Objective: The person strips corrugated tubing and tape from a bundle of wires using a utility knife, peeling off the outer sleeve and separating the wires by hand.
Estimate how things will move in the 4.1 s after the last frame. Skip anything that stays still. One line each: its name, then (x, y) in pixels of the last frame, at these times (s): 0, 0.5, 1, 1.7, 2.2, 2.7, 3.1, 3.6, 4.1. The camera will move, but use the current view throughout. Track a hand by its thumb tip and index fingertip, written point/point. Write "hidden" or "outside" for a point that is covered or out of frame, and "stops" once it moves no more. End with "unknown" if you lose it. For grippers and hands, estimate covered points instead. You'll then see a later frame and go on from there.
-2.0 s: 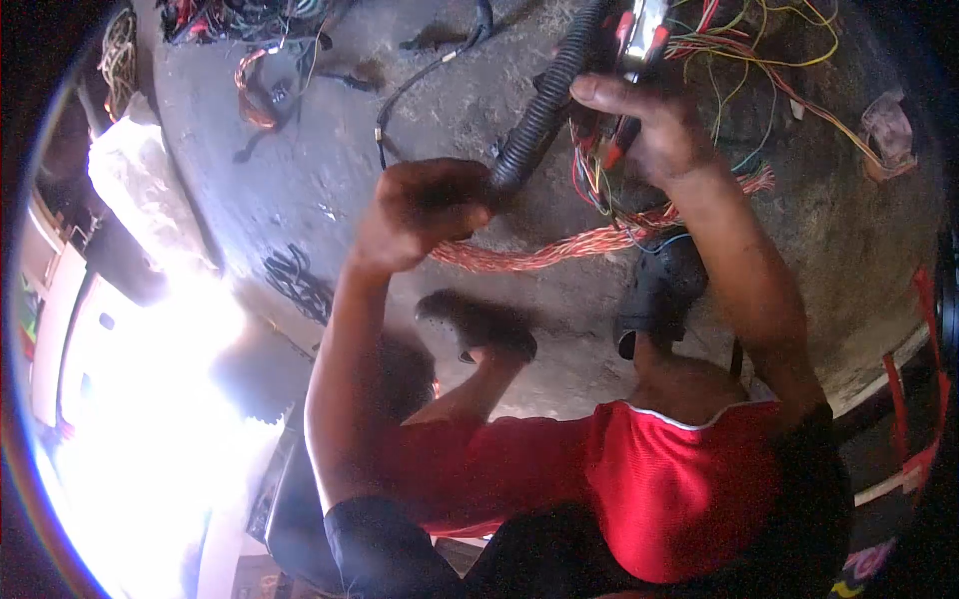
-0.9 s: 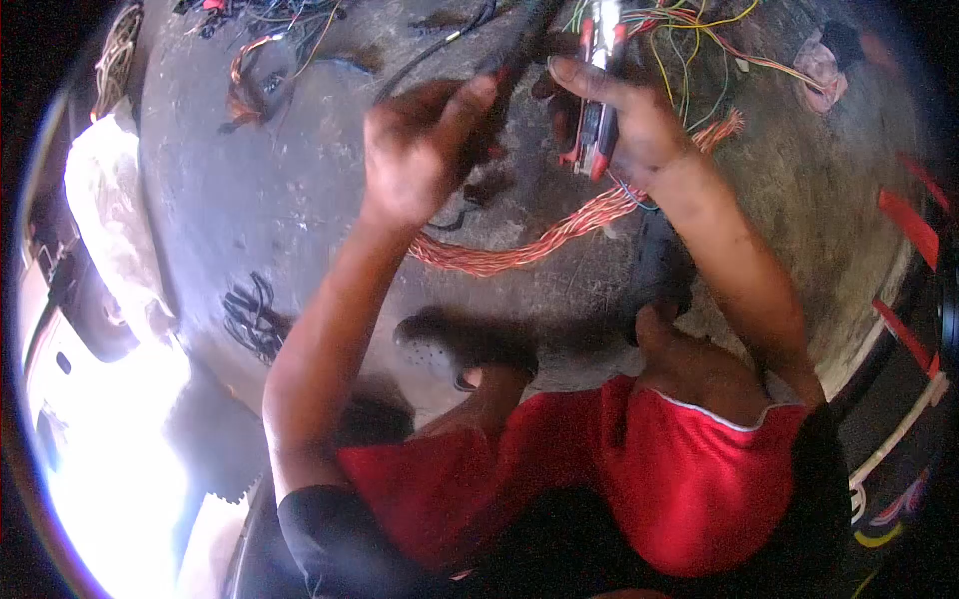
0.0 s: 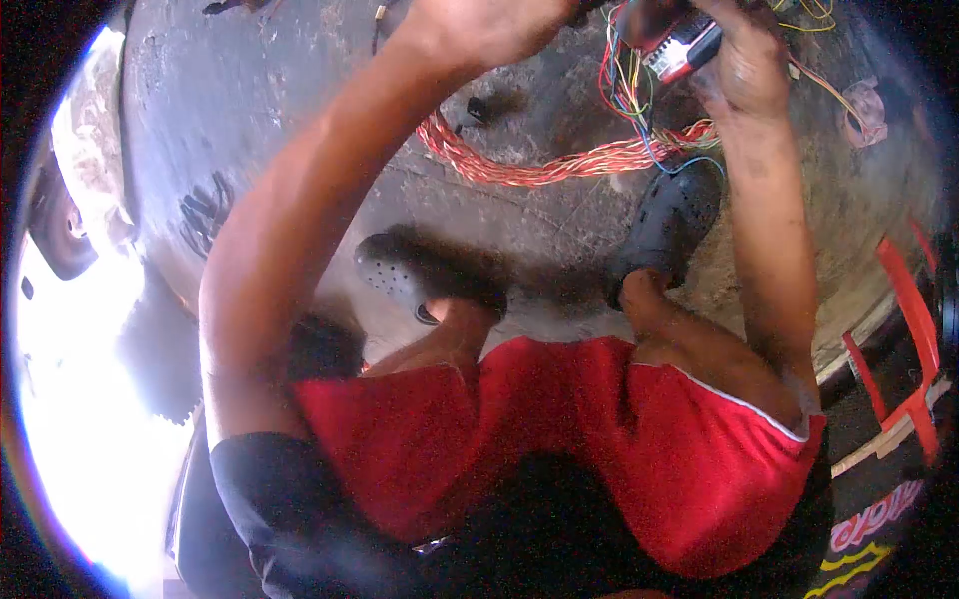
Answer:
red and black utility knife: (692, 42) (712, 24) (701, 53) (734, 36) (728, 40) (711, 33) (676, 33) (728, 4) outside
taped orange wire bundle: (435, 97) (423, 66) (481, 93) (473, 79) (489, 95) (505, 76) (497, 60) outside (554, 5)
black corrugated tubing: (581, 7) (564, 6) outside outside outside outside outside outside outside
left hand: outside outside (594, 0)/outside outside (562, 8)/outside outside outside (637, 1)/outside outside/(581, 25)
right hand: outside outside (799, 9)/outside outside outside outside outside outside outside

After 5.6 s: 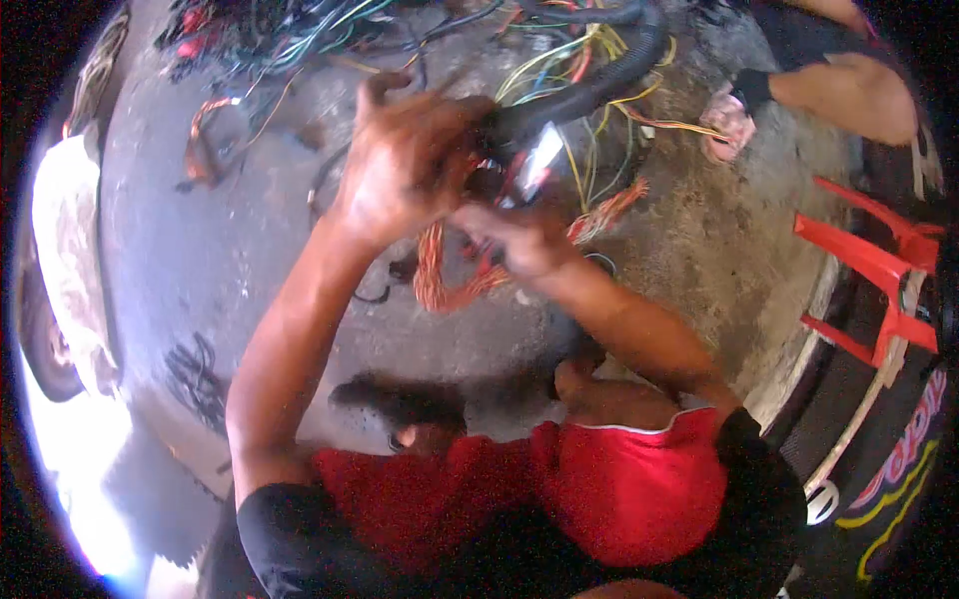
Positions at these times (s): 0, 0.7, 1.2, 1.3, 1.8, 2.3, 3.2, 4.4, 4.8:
red and black utility knife: (517, 183) (477, 286) (482, 284) (482, 286) (492, 296) (503, 287) (476, 301) (478, 364) (500, 213)
taped orange wire bundle: (457, 202) (444, 284) (447, 283) (448, 283) (453, 297) (462, 291) (423, 233) (365, 277) (296, 349)
black corrugated tubing: (592, 90) (478, 127) (509, 124) (501, 117) (515, 134) (446, 130) (381, 115) (346, 92) (298, 240)
left hand: (457, 141)/(486, 110) (383, 258)/(404, 225) (441, 261)/(433, 237) (437, 253)/(432, 236) (469, 275)/(440, 250) (444, 261)/(439, 235) (362, 213)/(338, 196) (325, 118)/(322, 129) (293, 279)/(266, 265)
right hand: (450, 210)/(458, 186) (446, 323)/(440, 303) (448, 317)/(444, 300) (450, 313)/(444, 297) (448, 324)/(443, 302) (458, 323)/(451, 297) (447, 330)/(459, 320) (461, 394)/(458, 364) (456, 243)/(463, 224)

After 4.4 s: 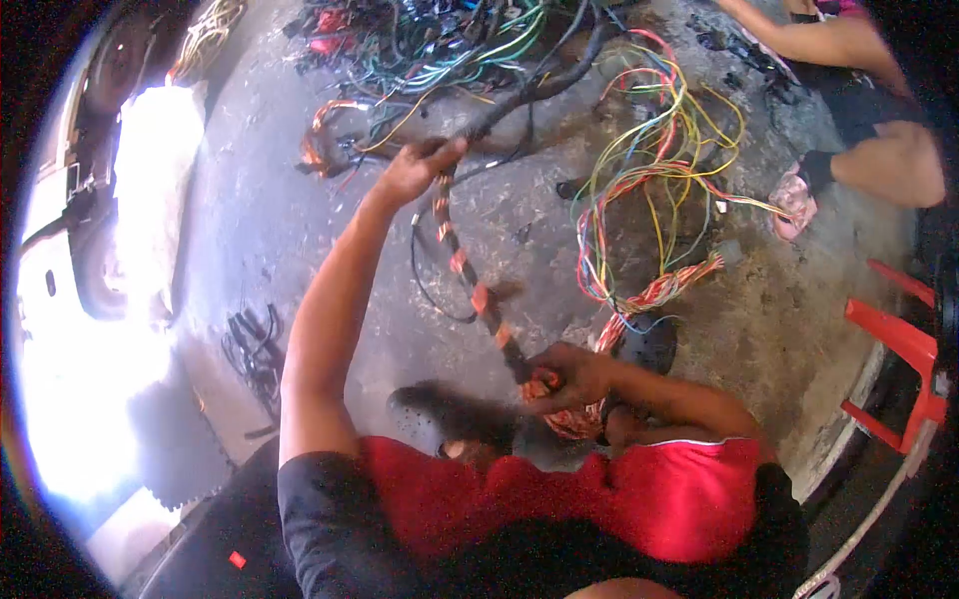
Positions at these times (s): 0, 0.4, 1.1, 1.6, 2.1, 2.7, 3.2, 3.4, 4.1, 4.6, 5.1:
red and black utility knife: (551, 380) (597, 253) (467, 318) (473, 300) (574, 252) (544, 249) (552, 245) (555, 248) (578, 174) (548, 244) (537, 273)
taped orange wire bundle: (472, 285) (399, 328) (487, 345) (439, 348) (409, 313) (429, 316) (443, 321) (440, 323) (444, 329) (430, 326) (486, 324)
black corrugated tubing: (479, 127) (427, 237) (424, 229) (441, 245) (450, 232) (484, 219) (497, 226) (494, 231) (478, 240) (471, 235) (500, 275)
left hand: (462, 145)/(451, 154) (416, 268)/(390, 252) (398, 188)/(393, 200) (415, 249)/(430, 245) (443, 265)/(446, 216) (464, 272)/(459, 259) (474, 265)/(465, 254) (466, 268)/(468, 249) (462, 268)/(452, 259) (459, 271)/(444, 264) (522, 323)/(458, 217)
right hand: (532, 403)/(534, 378) (558, 271)/(565, 258) (431, 313)/(440, 319) (435, 321)/(440, 310) (563, 261)/(556, 225) (544, 259)/(537, 231) (560, 256)/(552, 226) (560, 254)/(551, 235) (558, 207)/(555, 193) (502, 219)/(507, 228) (492, 266)/(489, 258)

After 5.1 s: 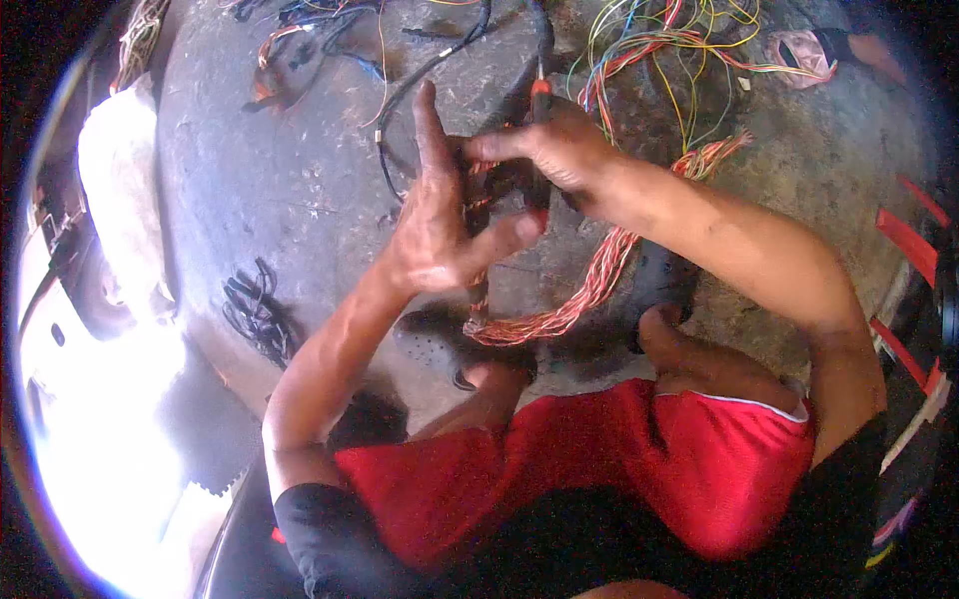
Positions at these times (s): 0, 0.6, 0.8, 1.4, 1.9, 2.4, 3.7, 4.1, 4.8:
red and black utility knife: (538, 150) (504, 197) (527, 226) (507, 178) (579, 114) (538, 133) (529, 132) (500, 144) (512, 143)
taped orange wire bundle: (478, 225) (488, 241) (499, 233) (425, 189) (406, 205) (391, 274) (374, 282) (380, 287) (387, 289)
black corrugated tubing: (487, 157) (410, 120) (363, 127) (392, 161) (422, 135) (387, 192) (374, 211) (379, 217) (389, 215)
left hand: (525, 217)/(415, 92) (358, 65)/(349, 67) (302, 60)/(299, 62) (434, 102)/(446, 101) (469, 130)/(438, 133) (450, 184)/(426, 178) (407, 198)/(397, 190) (426, 201)/(415, 188) (435, 199)/(422, 190)
right hand: (474, 147)/(470, 139) (468, 211)/(465, 185) (493, 260)/(469, 231) (459, 185)/(463, 160) (557, 126)/(558, 94) (554, 140)/(525, 106) (547, 143)/(528, 119) (510, 138)/(495, 139) (529, 132)/(514, 129)

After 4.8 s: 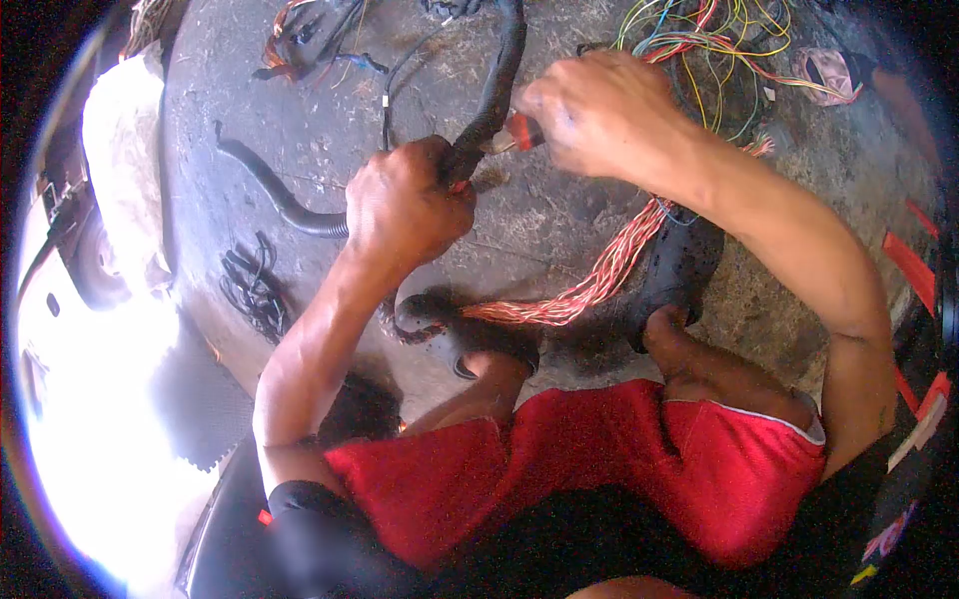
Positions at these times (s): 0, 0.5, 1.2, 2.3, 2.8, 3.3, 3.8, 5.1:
red and black utility knife: (542, 127) (606, 2) (560, 149) (613, 102) (603, 5) outside hidden (584, 56)
taped orange wire bundle: (397, 270) (407, 273) (495, 229) (595, 121) (473, 146) (442, 196) (426, 241) (474, 224)
black corrugated tubing: (405, 192) (415, 206) (468, 214) (407, 76) (413, 159) (389, 199) (380, 236) (410, 217)
left hand: (456, 179)/(442, 168) (468, 190)/(456, 179) (464, 88)/(499, 93) (415, 30)/(428, 48) (472, 69)/(472, 65) (459, 134)/(444, 125) (461, 170)/(463, 142) (486, 123)/(462, 114)
right hand: (562, 117)/(545, 113) (605, 10)/(623, 13) (498, 137)/(499, 139) (569, 105)/(576, 103) (553, 12)/outside outside unknown

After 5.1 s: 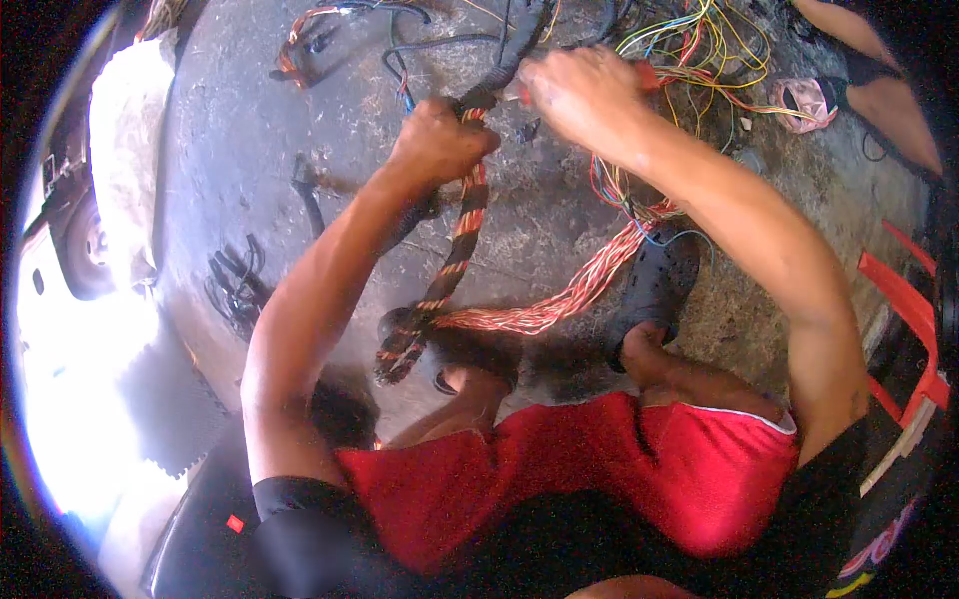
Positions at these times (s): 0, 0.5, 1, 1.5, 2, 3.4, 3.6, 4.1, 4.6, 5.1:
red and black utility knife: (577, 82) (636, 58) (571, 95) (581, 84) (635, 33) (579, 114) (659, 136) (612, 74) (656, 85) (638, 112)
taped orange wire bundle: (466, 232) (427, 226) (441, 242) (450, 240) (416, 222) (568, 156) (645, 164) (572, 106) (407, 85) (411, 85)
black corrugated tubing: (408, 222) (384, 245) (390, 245) (398, 234) (369, 214) (255, 33) (233, 85) (267, 189) stops
left hand: (485, 139)/(463, 130) (436, 157)/(439, 151) (458, 159)/(461, 153) (490, 151)/(465, 138) (441, 118)/(426, 107) outside (225, 70)/(223, 79) (466, 22)/(445, 13) (424, 90)/(415, 86) (445, 73)/(436, 69)
right hand: (532, 87)/(544, 84) (638, 59)/(628, 49) (547, 98)/(534, 94) (542, 90)/(540, 85) (623, 35)/(640, 40) (533, 112)/(544, 128) (615, 147)/(626, 154) (570, 53)/(576, 61) (624, 79)/(639, 77) (613, 108)/(626, 100)

